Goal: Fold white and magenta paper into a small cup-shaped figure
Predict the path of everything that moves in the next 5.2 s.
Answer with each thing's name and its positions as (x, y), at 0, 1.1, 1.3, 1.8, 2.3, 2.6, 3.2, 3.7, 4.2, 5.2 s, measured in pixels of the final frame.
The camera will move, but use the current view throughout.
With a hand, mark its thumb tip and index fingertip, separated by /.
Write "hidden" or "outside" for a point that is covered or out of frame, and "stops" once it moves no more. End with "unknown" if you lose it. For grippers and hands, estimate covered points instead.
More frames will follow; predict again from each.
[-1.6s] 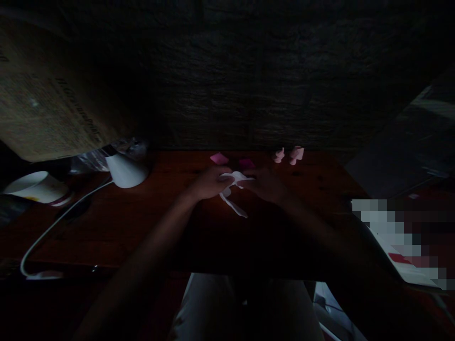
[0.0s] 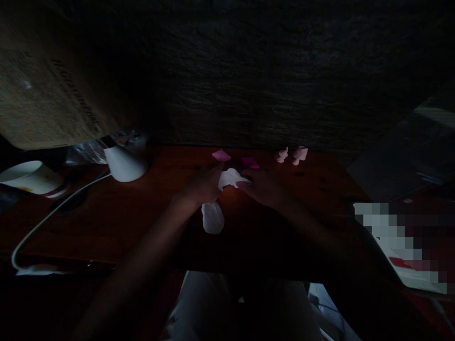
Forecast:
white folded paper: (224, 184) (218, 181) (218, 182) (231, 178) (242, 176) (242, 182) (244, 184) (243, 185) (240, 184) (235, 174)
left hand: (221, 189)/(228, 167) (218, 175)/(226, 170) (210, 177)/(226, 171) (222, 202)/(230, 198) (238, 196)/(242, 195) (240, 198)/(243, 195) (242, 199)/(244, 198) (238, 192)/(243, 191) (240, 184)/(242, 187) (240, 156)/(237, 162)
right hand: (238, 183)/(236, 182) (246, 181)/(242, 180) (248, 180)/(245, 180) (253, 179)/(251, 181) (247, 182)/(246, 182) (250, 192)/(252, 193) (254, 198)/(253, 196) (252, 200)/(242, 179) (242, 191)/(237, 181) (245, 160)/(242, 164)

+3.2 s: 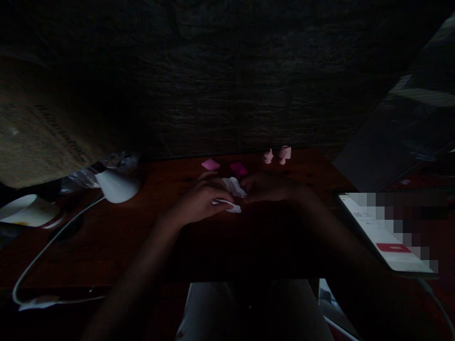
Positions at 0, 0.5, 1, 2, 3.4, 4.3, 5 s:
white folded paper: (232, 191) (232, 192) (228, 192) (221, 183) (221, 165) (224, 173) (224, 177)
left hand: (231, 207)/(233, 205) (227, 199)/(232, 198) (228, 192)/(230, 194) (222, 166)/(222, 172) (224, 167)/(223, 173) (222, 165)/(223, 170) (227, 170)/(224, 174)
right hand: (242, 204)/(242, 202) (240, 206)/(231, 186) (231, 198)/(226, 189) (228, 170)/(227, 173) (224, 171)/(232, 156) (224, 168)/(229, 166) (222, 174)/(238, 191)

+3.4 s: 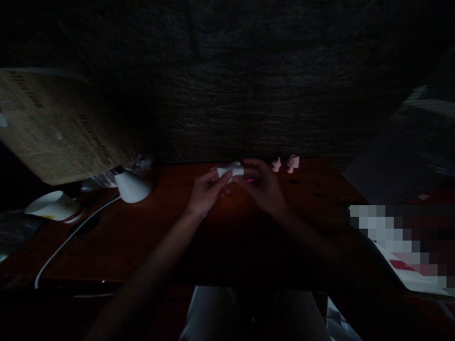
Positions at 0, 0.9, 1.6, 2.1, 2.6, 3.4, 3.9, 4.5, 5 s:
white folded paper: (231, 171) (233, 179) (233, 183) (233, 184) (238, 187) (243, 200) (246, 203) (248, 207) (254, 209)
left hand: (234, 173)/(233, 178) (232, 171)/(232, 176) (237, 176)/(233, 180) (238, 179)/(235, 175) (226, 171)/(224, 182) (240, 192)/(243, 188) (241, 185)/(241, 195) (245, 194)/(249, 195) (245, 187)/(248, 187)
right hand: (234, 178)/(241, 163) (234, 174)/(239, 172) (232, 180)/(246, 197) (232, 181)/(242, 196) (242, 175)/(248, 189) (244, 184)/(253, 197) (249, 193)/(248, 197) (250, 198)/(251, 205) (250, 200)/(249, 202)

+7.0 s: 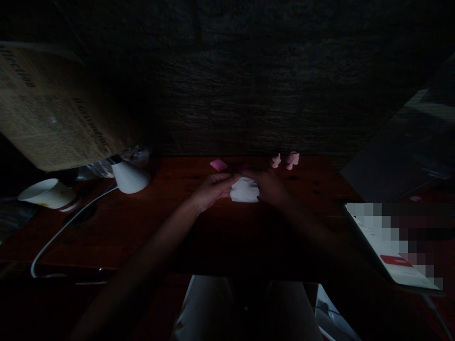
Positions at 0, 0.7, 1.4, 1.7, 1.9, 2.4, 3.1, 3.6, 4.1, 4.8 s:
white folded paper: (245, 190) (248, 180) (246, 185) (244, 187) (245, 185) (243, 183) (242, 188) (247, 183) (246, 188) (245, 194)
left hand: (242, 178)/(242, 180) (248, 190)/(249, 177) (246, 187)/(248, 179) (246, 183)/(248, 181) (246, 181)/(248, 177) (236, 166)/(241, 170) (234, 167)/(240, 175) (237, 168)/(238, 170) (245, 182)/(245, 178) (243, 196)/(250, 186)
right hand: (255, 187)/(232, 175) (260, 181)/(239, 168) (257, 182)/(237, 165) (252, 185)/(238, 182) (254, 183)/(240, 181) (243, 175)/(234, 171) (242, 167)/(241, 168) (249, 166)/(250, 168) (250, 164)/(248, 175) (256, 202)/(244, 191)

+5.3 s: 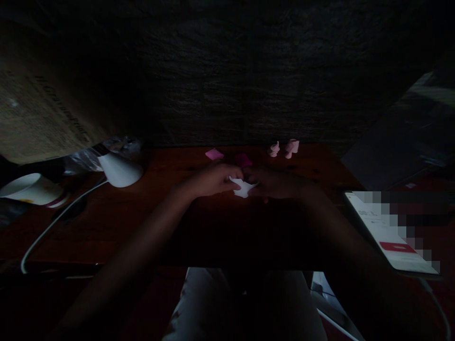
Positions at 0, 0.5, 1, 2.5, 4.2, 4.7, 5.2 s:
white folded paper: (242, 188) (244, 190) (242, 191) (246, 178) (246, 192) (248, 190) (240, 174)
left hand: (240, 189)/(244, 186) (241, 195)/(248, 191) (240, 200)/(248, 198) (240, 172)/(242, 171) (244, 204)/(245, 207) (244, 205)/(245, 207) (221, 143)/(227, 157)
right hand: (249, 196)/(237, 185) (250, 198)/(241, 193) (249, 199)/(247, 200) (255, 194)/(242, 189) (243, 182)/(247, 186) (242, 181)/(245, 184) (254, 166)/(233, 151)

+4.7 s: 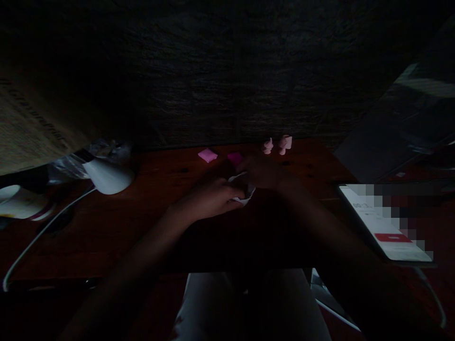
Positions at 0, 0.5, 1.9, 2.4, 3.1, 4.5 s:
white folded paper: (242, 189) (233, 173) (229, 159) stops
left hand: (239, 204)/(240, 206) (211, 142)/(218, 156) (226, 155)/(216, 139) (221, 152)/(215, 141) (225, 155)/(217, 145) (222, 154)/(216, 148)
right hand: (236, 180)/(239, 182) (247, 164)/(225, 149) (232, 145)/(237, 163) (231, 146)/(236, 164) (232, 145)/(242, 162) (235, 143)/(240, 165)

